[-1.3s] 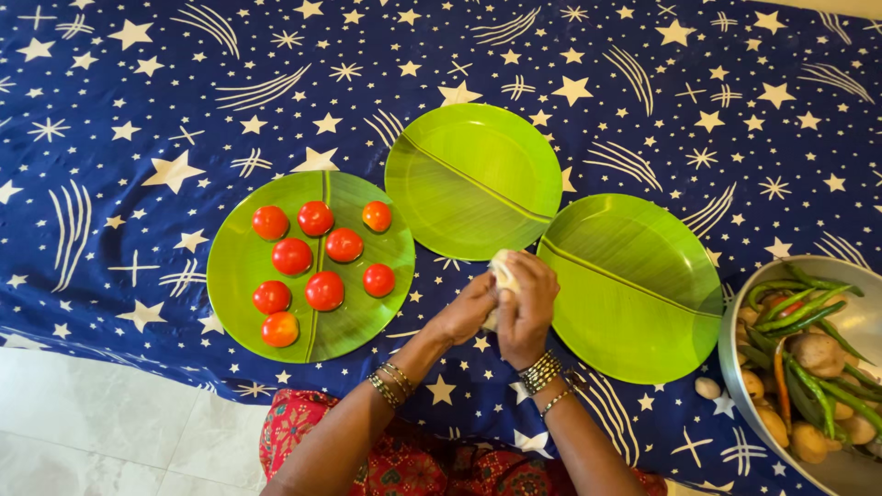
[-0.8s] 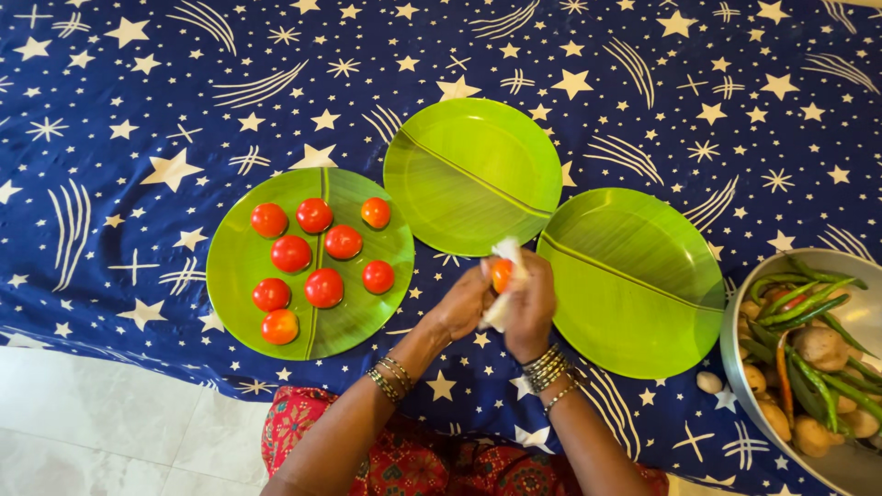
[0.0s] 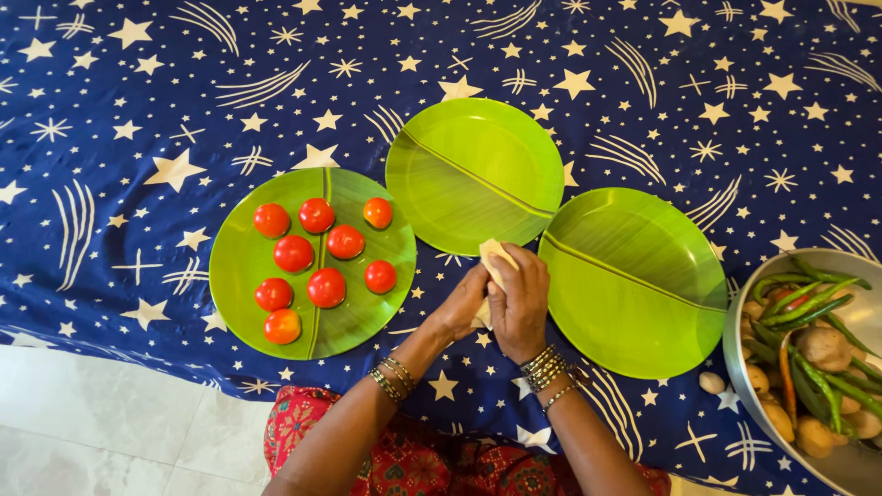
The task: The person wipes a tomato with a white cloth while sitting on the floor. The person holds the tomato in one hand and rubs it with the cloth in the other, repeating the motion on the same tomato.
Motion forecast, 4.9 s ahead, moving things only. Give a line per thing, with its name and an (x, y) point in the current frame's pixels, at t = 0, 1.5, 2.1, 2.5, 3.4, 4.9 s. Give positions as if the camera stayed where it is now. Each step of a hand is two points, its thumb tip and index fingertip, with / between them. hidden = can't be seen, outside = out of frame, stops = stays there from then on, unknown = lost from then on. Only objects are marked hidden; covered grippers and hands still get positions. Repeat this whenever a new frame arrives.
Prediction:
white cloth: (496, 267) (519, 292) (499, 291) (522, 290) (504, 281) (500, 286)
left hand: (493, 264)/(511, 268) (508, 270)/(522, 300) (493, 268)/(510, 282) (510, 284)/(520, 300) (497, 268)/(517, 268) (492, 268)/(514, 282)
right hand: (490, 280)/(494, 257) (545, 270)/(528, 271) (509, 281)/(511, 260) (552, 272)/(535, 269) (505, 274)/(509, 259) (501, 280)/(508, 261)

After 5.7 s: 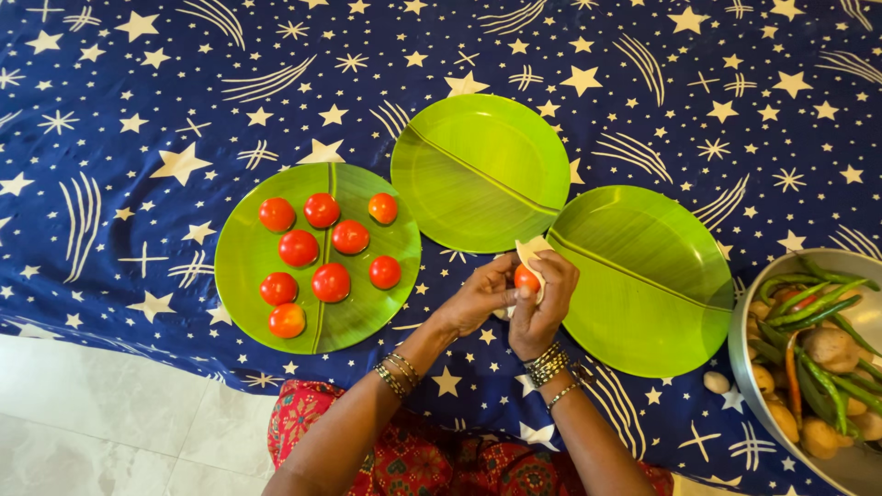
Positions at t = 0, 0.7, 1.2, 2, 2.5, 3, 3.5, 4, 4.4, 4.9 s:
white cloth: (532, 266) (521, 266) (516, 270) (528, 271) (519, 272) (521, 267) (531, 277) (524, 266) (518, 259) (516, 258)
left hand: (523, 294)/(537, 260) (511, 275)/(532, 263) (516, 286)/(530, 266) (524, 287)/(532, 293) (514, 273)/(512, 287) (516, 282)/(525, 288) (521, 306)/(533, 305) (523, 295)/(526, 306) (512, 279)/(522, 293) (500, 273)/(520, 280)
right hand: (523, 282)/(532, 259) (525, 275)/(523, 251) (516, 282)/(515, 263) (551, 268)/(538, 264) (527, 267)/(521, 261) (530, 274)/(526, 267) (564, 263)/(545, 261) (555, 264)/(539, 259) (526, 268)/(518, 261) (513, 276)/(516, 260)

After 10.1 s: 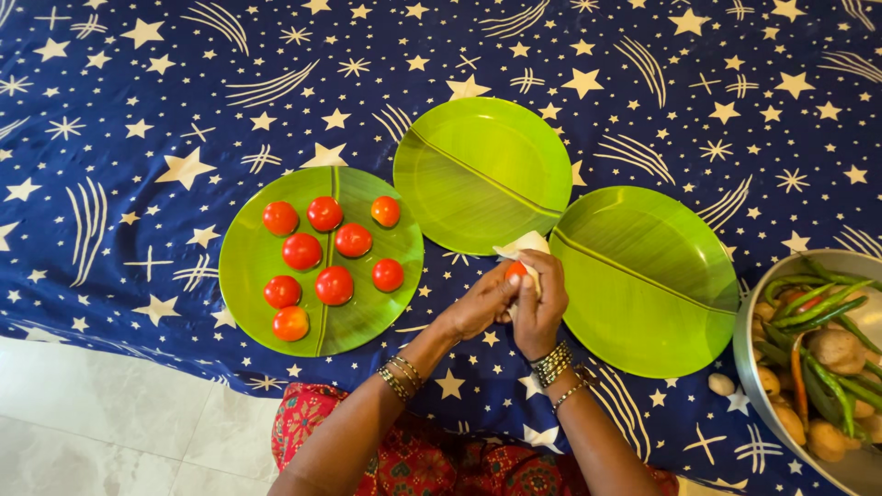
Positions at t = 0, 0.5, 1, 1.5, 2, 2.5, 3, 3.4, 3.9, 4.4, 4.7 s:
white cloth: (525, 258) (522, 259) (528, 259) (523, 253) (508, 252) (515, 253) (522, 264) (522, 277) (516, 277) (514, 275) (506, 265)
left hand: (513, 273)/(532, 273) (503, 268)/(526, 286) (506, 262)/(522, 286) (496, 265)/(516, 263) (506, 298)/(519, 268) (503, 273)/(513, 262) (520, 296)/(536, 266) (520, 296)/(535, 281) (517, 280)/(531, 289) (512, 280)/(518, 301) (500, 267)/(517, 261)
right hand: (527, 272)/(524, 257) (515, 275)/(525, 254) (512, 275)/(522, 259) (485, 291)/(500, 264) (480, 304)/(486, 272) (503, 282)/(507, 258) (527, 280)/(531, 255) (539, 275)/(529, 263) (531, 272)/(523, 259) (535, 280)/(516, 261) (511, 277)/(514, 255)

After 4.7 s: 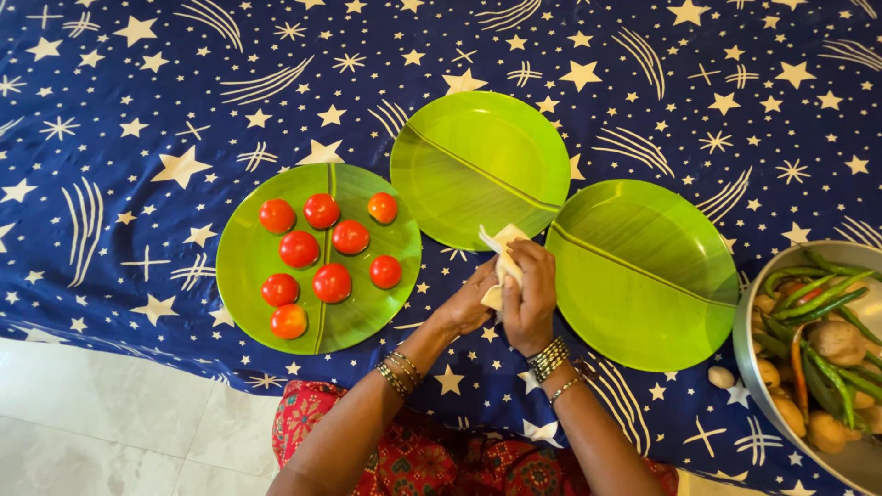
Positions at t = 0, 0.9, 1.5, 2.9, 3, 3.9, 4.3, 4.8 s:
small red tomato: hidden hidden hidden (519, 265) (513, 263) (519, 283) (523, 283) (528, 283)
white cloth: (504, 262) (512, 261) (508, 252) (521, 262) (518, 257) (526, 261) (523, 252) (512, 251)
left hand: (499, 265)/(516, 258) (506, 271)/(524, 256) (495, 264)/(513, 260) (516, 303)/(529, 256) (519, 293)/(525, 251) (516, 285)/(522, 260) (511, 267)/(523, 250) (502, 255)/(512, 241)
right hand: (509, 275)/(512, 252) (520, 270)/(522, 249) (495, 278)/(501, 257) (521, 271)/(535, 244) (513, 271)/(528, 247) (542, 268)/(532, 256) (519, 265)/(525, 253) (499, 270)/(517, 250)

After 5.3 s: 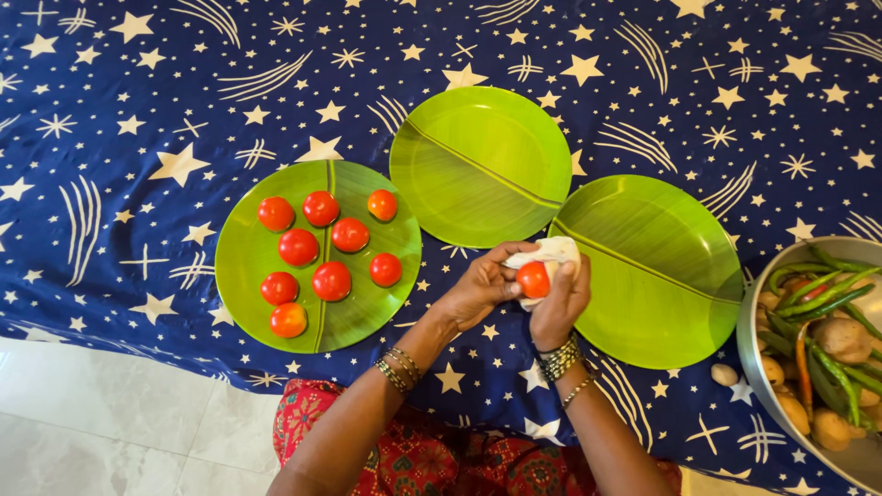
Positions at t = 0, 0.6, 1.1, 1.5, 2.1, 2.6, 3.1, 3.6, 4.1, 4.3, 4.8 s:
small red tomato: (533, 280) (531, 271) hidden hidden hidden hidden (497, 250) (507, 265) (509, 268) (510, 269) (516, 267)
white cloth: (546, 260) (535, 263) (515, 257) (509, 256) (518, 272) (506, 263) (500, 262) (513, 269) (514, 272) (517, 268) (527, 265)
left hand: (520, 288)/(535, 248) (522, 282)/(534, 244) (523, 289)/(531, 264) (507, 257)/(518, 244) (519, 278)/(530, 270) (505, 262)/(518, 254) (493, 256)/(515, 250) (505, 254)/(529, 272) (512, 264)/(529, 275) (517, 271)/(528, 278) (514, 262)/(531, 276)
right hand: (570, 260)/(554, 247) (556, 269)/(544, 244) (538, 266)/(524, 249) (519, 263)/(525, 236) (534, 263)/(529, 250) (510, 265)/(518, 242) (497, 275)/(517, 239) (533, 262)/(521, 249) (533, 269)/(516, 259) (532, 264)/(516, 261) (549, 261)/(524, 262)

